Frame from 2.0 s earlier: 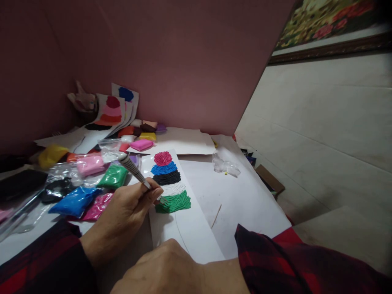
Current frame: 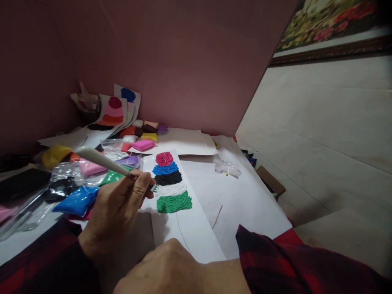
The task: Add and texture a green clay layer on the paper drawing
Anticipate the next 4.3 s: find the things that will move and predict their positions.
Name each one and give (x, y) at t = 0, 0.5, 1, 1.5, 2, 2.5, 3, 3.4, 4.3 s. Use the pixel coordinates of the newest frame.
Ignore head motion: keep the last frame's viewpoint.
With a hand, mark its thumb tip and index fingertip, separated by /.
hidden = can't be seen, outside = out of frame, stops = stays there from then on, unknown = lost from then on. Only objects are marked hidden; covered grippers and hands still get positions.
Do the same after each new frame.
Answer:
metal fork with striped handle: (119, 169) (123, 170) (124, 170) (142, 183) (205, 170) (205, 182) (209, 183) (203, 184) (199, 178)
left hand: (147, 178)/(153, 185) (150, 181)/(154, 187) (150, 181)/(155, 187) (164, 189)/(173, 179) (181, 232)/(188, 231) (190, 254)/(182, 271) unknown

